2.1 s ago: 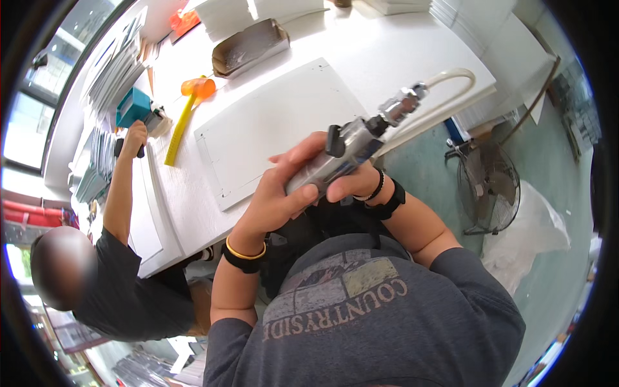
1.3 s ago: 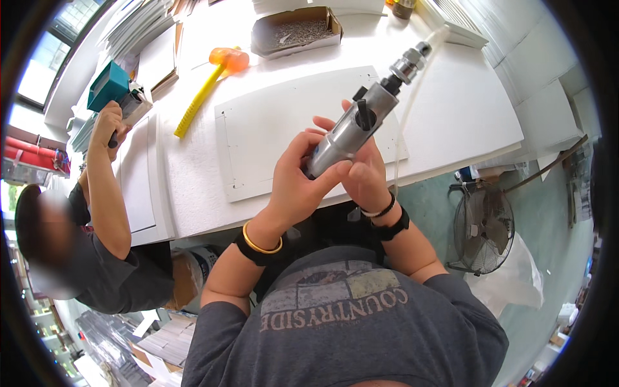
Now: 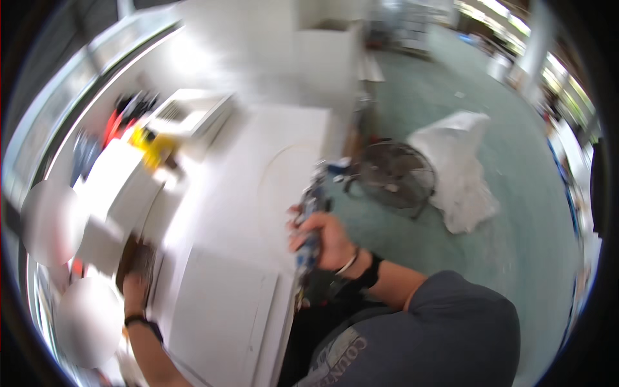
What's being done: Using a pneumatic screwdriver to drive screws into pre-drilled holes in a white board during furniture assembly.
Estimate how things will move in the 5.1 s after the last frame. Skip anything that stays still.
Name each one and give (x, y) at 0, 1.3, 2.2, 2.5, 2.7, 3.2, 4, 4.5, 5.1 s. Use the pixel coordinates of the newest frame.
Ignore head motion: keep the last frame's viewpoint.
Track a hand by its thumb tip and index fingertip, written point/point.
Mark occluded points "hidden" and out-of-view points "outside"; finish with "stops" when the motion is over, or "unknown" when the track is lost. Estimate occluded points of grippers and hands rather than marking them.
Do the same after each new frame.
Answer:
blue and silver pneumatic screwdriver: (310, 224) (264, 262) (266, 275) (265, 296) (256, 303) (253, 292) (244, 318) (244, 359) (231, 375)
handful of small screws: hidden hidden (223, 359) (223, 352) (223, 348) (224, 336) (224, 336) (224, 336) hidden
small metal screw: hidden hidden hidden hidden hidden hidden hidden (251, 357) (226, 373)
left hand: (144, 280)/(143, 280) (129, 262)/(131, 261) (214, 346)/(224, 349) (215, 322)/(215, 322) (224, 324)/(222, 323) (218, 343)/(208, 337) (218, 345)/(218, 345) (235, 359)/(246, 356) (217, 381)/(225, 372)
right hand: (305, 227)/(292, 212) (261, 265)/(245, 252) (259, 269)/(241, 257) (259, 297)/(239, 282) (253, 310)/(232, 294) (247, 302)/(229, 285) (241, 324)/(212, 302) (240, 360)/(213, 348) (225, 376)/(199, 370)

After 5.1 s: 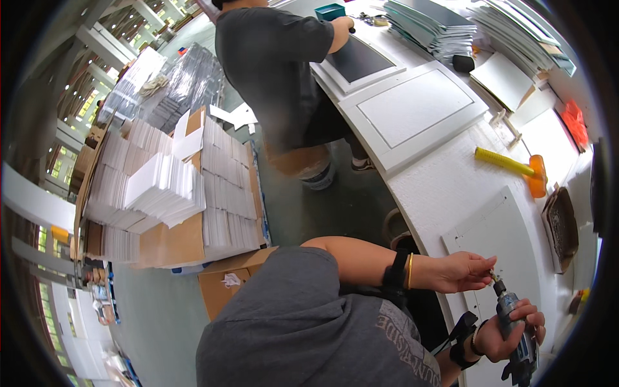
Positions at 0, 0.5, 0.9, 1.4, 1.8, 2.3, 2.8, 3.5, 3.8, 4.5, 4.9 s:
blue and silver pneumatic screwdriver: (516, 334) (523, 302) (530, 293) (543, 239) (534, 214) (530, 212) (526, 209) (523, 207) (524, 202) (520, 195) (525, 189)
small metal screw: (491, 273) (486, 262) (481, 252) (494, 227) (490, 216) (488, 215) (487, 215) (486, 216) (484, 219) hidden hidden
left hand: (493, 257)/(490, 270) (484, 252)/(485, 259) (479, 239)/(482, 262) (463, 245)/(476, 233) unknown
right hand: (518, 327)/(538, 320) (528, 297)/(549, 290) (531, 284)/(550, 274) (535, 224)/(550, 216) (522, 200)/(532, 192) (518, 198)/(529, 190) (511, 197)/(522, 188) (506, 199)/(513, 194) (505, 194)/(515, 184) (502, 186)/(512, 181) (506, 182)/(515, 183)

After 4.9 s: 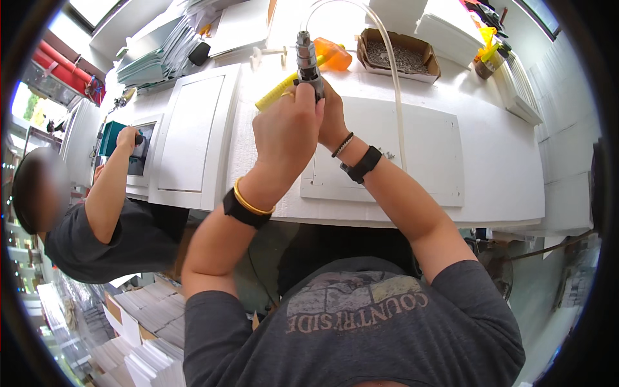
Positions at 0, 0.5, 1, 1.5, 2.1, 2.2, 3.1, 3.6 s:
blue and silver pneumatic screwdriver: (309, 85) (326, 86) (323, 91) (322, 94) (334, 87) (341, 86) (496, 186) (498, 191)
left hand: (319, 102)/(304, 104) (305, 105)/(292, 99) (322, 155)/(303, 142) (321, 155)/(304, 142) (319, 155)/(301, 133) (319, 154)/(303, 132) (333, 238)/(344, 218) (370, 149)/(372, 140)
right hand: (291, 102)/(301, 90) (309, 98)/(309, 85) (305, 105)/(303, 90) (304, 111)/(303, 103) (311, 96)/(311, 73) (318, 96)/(317, 72) (492, 184)/(500, 160) (489, 195)/(496, 170)

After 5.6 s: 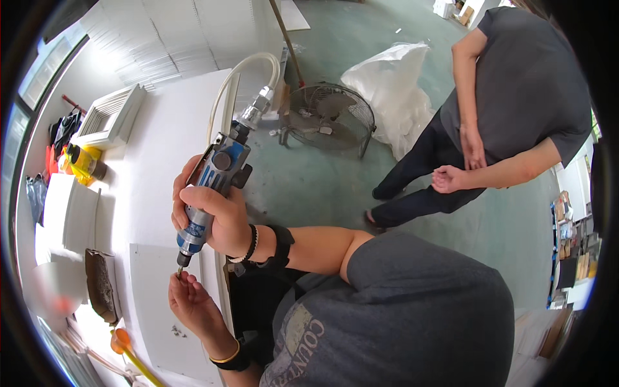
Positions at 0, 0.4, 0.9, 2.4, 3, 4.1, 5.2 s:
blue and silver pneumatic screwdriver: (211, 189) (219, 180) (207, 176) (127, 224) (127, 225) (121, 239) (124, 237)
small metal screw: (179, 277) (178, 265) (172, 251) (144, 271) (145, 271) (145, 272) (150, 269)
left hand: (168, 280)/(176, 274) (168, 270)/(176, 261) (161, 268)/(172, 247) unknown
right hand: (187, 197)/(187, 185) (197, 182)/(195, 171) (201, 166)/(192, 150) (120, 238)/(115, 228) (120, 235)/(117, 228) (119, 253)/(116, 250) (125, 253)/(121, 250)

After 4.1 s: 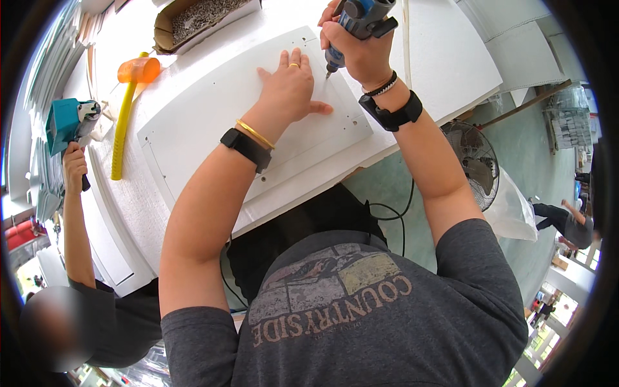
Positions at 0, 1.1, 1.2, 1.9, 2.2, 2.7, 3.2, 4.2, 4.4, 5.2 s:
blue and silver pneumatic screwdriver: (354, 25) (352, 27) (358, 28) (371, 81) (267, 181) (223, 233) (216, 233) (224, 218) (237, 236) (236, 225)
left hand: (327, 114)/(300, 54) (329, 111)/(302, 53) (328, 112)/(302, 53) (349, 125)/(355, 107) (312, 231)/(297, 187) (280, 245)/(248, 209) (280, 240)/(235, 206) (274, 255)/(254, 220) (288, 265)/(266, 222) (281, 258)/(264, 216)
right hand: (326, 24)/(330, 19) (324, 33)/(325, 24) (328, 33)/(328, 23) (363, 74)/(315, 61) (301, 196)/(318, 113) (208, 260)/(256, 241) (189, 257)/(248, 244) (226, 243)/(221, 186) (205, 277)/(196, 249) (216, 272)/(197, 238)

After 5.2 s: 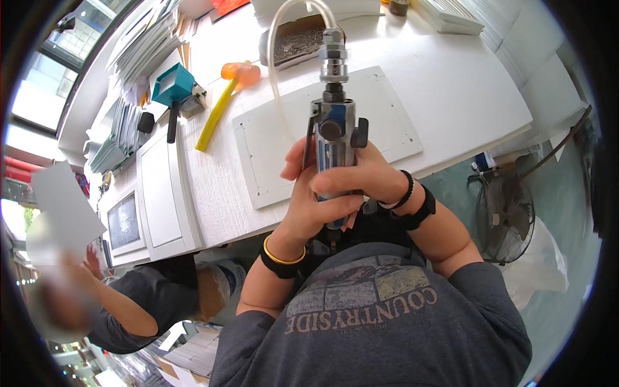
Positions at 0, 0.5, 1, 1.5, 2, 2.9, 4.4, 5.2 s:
blue and silver pneumatic screwdriver: (334, 160) (477, 141) (517, 146) (445, 100) (366, 126) (334, 139) (246, 72) (226, 88)
small metal screw: hidden hidden hidden hidden hidden (278, 148) (233, 129) (229, 131)
left hand: (357, 199)/(349, 168) (315, 156)/(313, 146) (314, 143)/(310, 139) (313, 143)/(309, 141) (283, 146)/(283, 143) (265, 149)/(272, 148) (272, 161)/(259, 141) (286, 168)/(265, 135)
right hand: (315, 180)/(301, 165) (497, 138)/(484, 104) (542, 158)/(545, 125) (451, 81)/(447, 65) (362, 118)/(365, 76) (322, 136)/(334, 89) (230, 76)/(231, 65) (214, 93)/(212, 86)

